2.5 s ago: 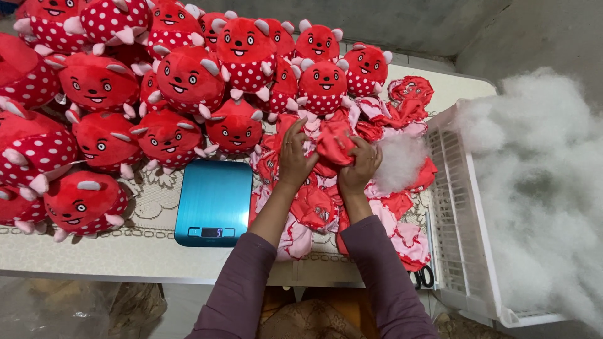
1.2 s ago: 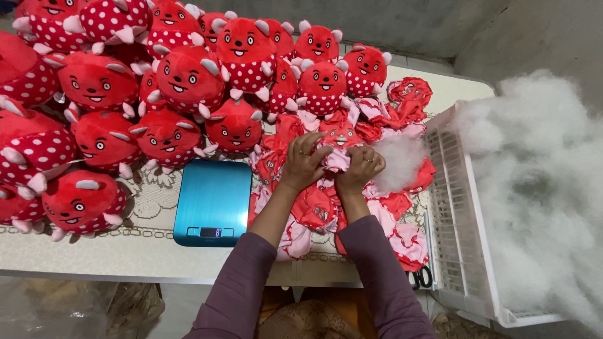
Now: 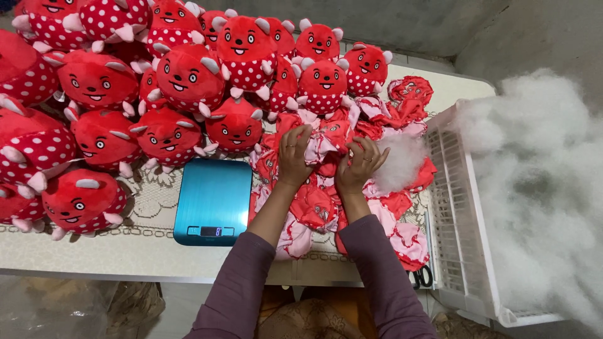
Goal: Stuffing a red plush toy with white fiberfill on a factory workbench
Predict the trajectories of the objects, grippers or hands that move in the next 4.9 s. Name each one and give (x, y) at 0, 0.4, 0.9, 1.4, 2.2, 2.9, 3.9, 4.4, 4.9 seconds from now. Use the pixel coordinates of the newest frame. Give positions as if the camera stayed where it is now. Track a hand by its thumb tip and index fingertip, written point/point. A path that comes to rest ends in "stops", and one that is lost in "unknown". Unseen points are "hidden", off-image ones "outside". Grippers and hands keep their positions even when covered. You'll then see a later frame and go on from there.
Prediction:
red unstuffed plush toy skin: (327, 139) (326, 148) (320, 138) (338, 147) (321, 141) (327, 149) (330, 140) (329, 140) (320, 144)
left hand: (322, 148)/(312, 126) (321, 148)/(323, 139) (317, 141)/(315, 130) (337, 162)/(334, 148) (303, 140)/(305, 138) (312, 149)/(314, 143) (330, 153)/(311, 125) (312, 149)/(318, 133) (303, 147)/(319, 133)
right hand: (351, 153)/(346, 145) (333, 153)/(337, 143) (316, 161)/(318, 151) (343, 146)/(348, 153) (332, 151)/(328, 146) (345, 155)/(340, 146) (338, 153)/(349, 144) (344, 150)/(345, 142) (327, 157)/(324, 144)

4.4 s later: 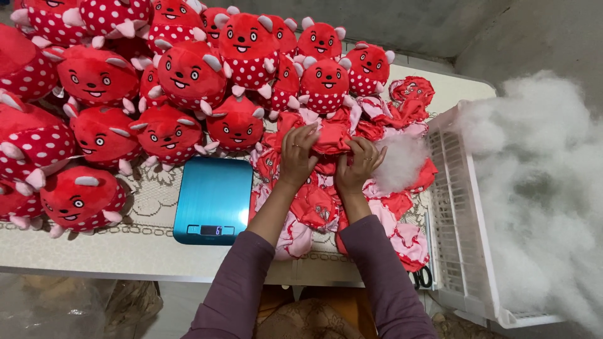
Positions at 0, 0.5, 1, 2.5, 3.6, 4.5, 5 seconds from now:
red unstuffed plush toy skin: (331, 139) (321, 143) (322, 150) (325, 151) (322, 143) (327, 139) (318, 144)
left hand: (313, 148)/(319, 132) (304, 146)/(320, 132) (311, 154)/(317, 141) (320, 143)/(324, 137) (317, 133)/(320, 126) (326, 148)/(324, 138) (314, 136)/(316, 126)
right hand: (345, 149)/(346, 141) (328, 156)/(325, 143) (336, 149)/(336, 149) (327, 153)/(331, 151) (329, 155)/(327, 141) (332, 137)/(336, 137) (320, 156)/(326, 145)

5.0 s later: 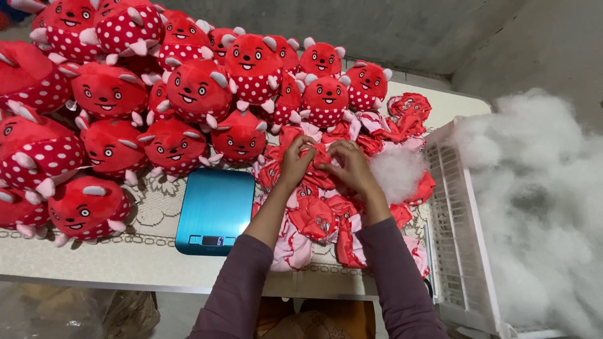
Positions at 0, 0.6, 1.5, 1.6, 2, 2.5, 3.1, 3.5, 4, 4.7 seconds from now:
red unstuffed plush toy skin: (318, 157) (326, 151) (324, 149) (320, 148) (319, 154) (326, 149) (325, 148) (328, 155) (332, 156) (326, 158)
left hand: (314, 150)/(316, 140) (323, 162)/(320, 155) (324, 160)/(319, 158) (322, 156)/(317, 154) (313, 149)/(310, 145) (319, 152)/(316, 147) (317, 153)/(315, 146) (322, 162)/(321, 156) (327, 167)/(325, 151) (323, 161)/(318, 158)
right hand: (320, 169)/(326, 159) (331, 152)/(335, 153) (329, 153)/(333, 153) (325, 150)/(332, 150) (321, 169)/(324, 155) (323, 156)/(330, 159) (319, 161)/(330, 154) (329, 160)/(334, 160) (341, 158)/(341, 153) (336, 156)/(337, 153)

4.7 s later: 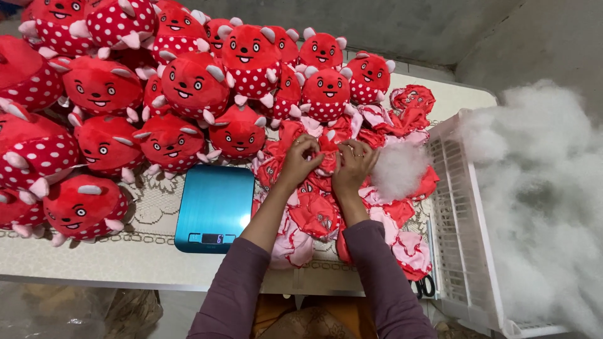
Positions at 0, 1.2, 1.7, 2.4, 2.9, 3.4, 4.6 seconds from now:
red unstuffed plush toy skin: (327, 153) (328, 148) (322, 153) (325, 143) stops
left hand: (323, 156)/(319, 153) (320, 153)/(321, 153) (304, 146)/(306, 146) (312, 148)/(314, 145) (315, 152)/(315, 149) (304, 146)/(306, 139) (318, 154)/(315, 148)
right hand: (337, 152)/(338, 148) (333, 153)/(335, 157) (316, 169)/(320, 152) (322, 154)/(326, 159) (330, 149)/(332, 149) (318, 161)/(323, 143) (323, 151)/(329, 144)

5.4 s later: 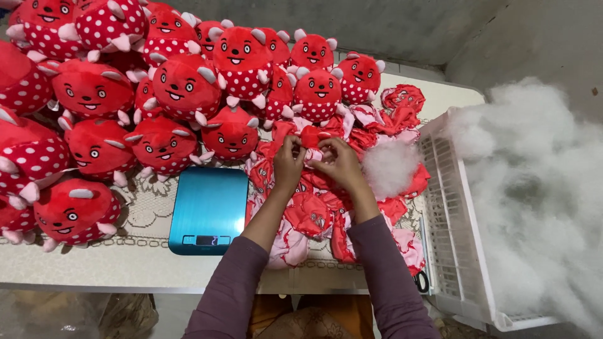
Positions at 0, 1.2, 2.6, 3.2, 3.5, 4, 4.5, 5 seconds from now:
left hand: (302, 148)/(300, 142) (300, 149)/(299, 143) (309, 150)/(308, 146) (315, 156)/(311, 157) (306, 149)/(304, 147) (309, 150)/(308, 150) (318, 158)/(313, 133) (315, 156)/(323, 143)
right hand: (311, 166)/(318, 148) (309, 158)/(322, 143) (315, 158)/(327, 133) (321, 157)/(329, 140) (322, 152)/(333, 128) (313, 149)/(322, 136) (322, 154)/(316, 138) (333, 155)/(333, 141)

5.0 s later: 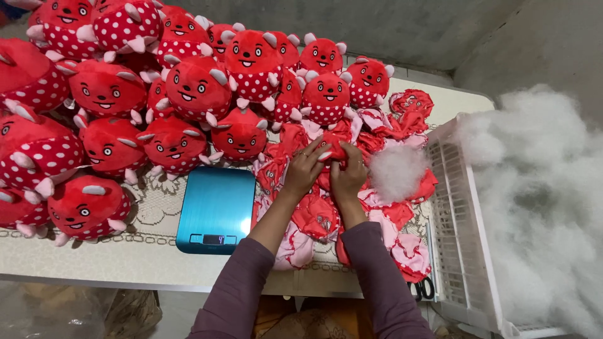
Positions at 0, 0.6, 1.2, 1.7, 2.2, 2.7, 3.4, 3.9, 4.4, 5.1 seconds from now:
red unstuffed plush toy skin: (331, 151) (337, 157) (336, 161) (323, 161) (320, 155) (324, 148) (329, 147) (322, 146) (321, 145) (325, 149)
left hand: (322, 158)/(330, 145) (334, 174)/(325, 155) (323, 162)/(336, 146) (329, 170)/(326, 148) (327, 165)/(323, 144) (325, 156)/(322, 141) (328, 158)/(321, 155) (316, 151)/(311, 160) (323, 155)/(318, 135) (311, 148)/(319, 143)
right hand: (339, 158)/(341, 144) (348, 155)/(350, 167) (331, 158)/(340, 160) (326, 157)/(337, 159) (332, 159)/(340, 159) (333, 155)/(337, 153) (343, 157)/(347, 155) (343, 156)/(337, 149) (334, 156)/(330, 157) (330, 159)/(332, 149)

